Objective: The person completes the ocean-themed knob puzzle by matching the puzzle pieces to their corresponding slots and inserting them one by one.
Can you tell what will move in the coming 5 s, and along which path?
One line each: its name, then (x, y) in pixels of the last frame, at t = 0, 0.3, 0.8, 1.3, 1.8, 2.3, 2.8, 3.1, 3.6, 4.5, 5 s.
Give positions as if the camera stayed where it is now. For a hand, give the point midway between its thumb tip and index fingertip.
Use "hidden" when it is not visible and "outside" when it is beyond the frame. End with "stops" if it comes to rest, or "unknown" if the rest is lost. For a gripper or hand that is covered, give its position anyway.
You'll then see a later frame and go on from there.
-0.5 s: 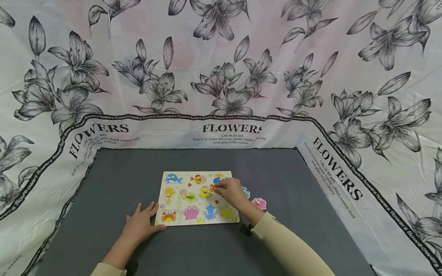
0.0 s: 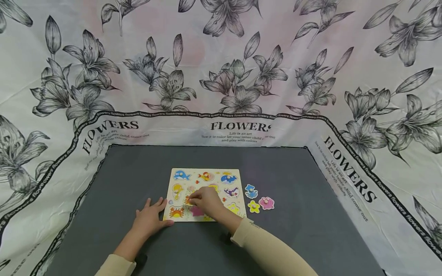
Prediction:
orange crab puzzle piece: (189, 201) (175, 211) stops
pink shell puzzle piece: (267, 203) (267, 203) (267, 203) (267, 203) (266, 203) (266, 204) (252, 196) (214, 203) (197, 210) stops
blue squid puzzle piece: (251, 192) (251, 192) (251, 192) (251, 192) (251, 192) (251, 192) (251, 192) (251, 192) (251, 192) (250, 192) (221, 209)
right hand: (193, 200) (179, 209) (179, 211) (188, 203) (243, 193) (268, 199) (253, 194) (216, 200) (198, 208) (253, 189) (224, 205)

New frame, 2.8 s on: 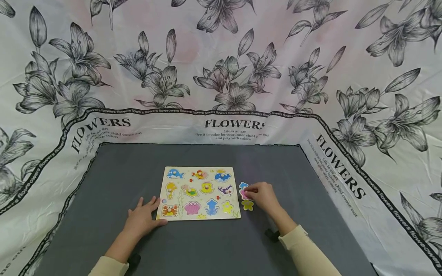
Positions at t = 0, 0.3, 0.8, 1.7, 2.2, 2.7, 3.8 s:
pink shell puzzle piece: (246, 194) (208, 201) (190, 208) stops
blue squid puzzle piece: (243, 187) (243, 187) (243, 187) (244, 189) (214, 207) stops
right hand: (247, 191) (210, 198) (192, 206) (246, 186) (218, 202) (213, 205) unknown

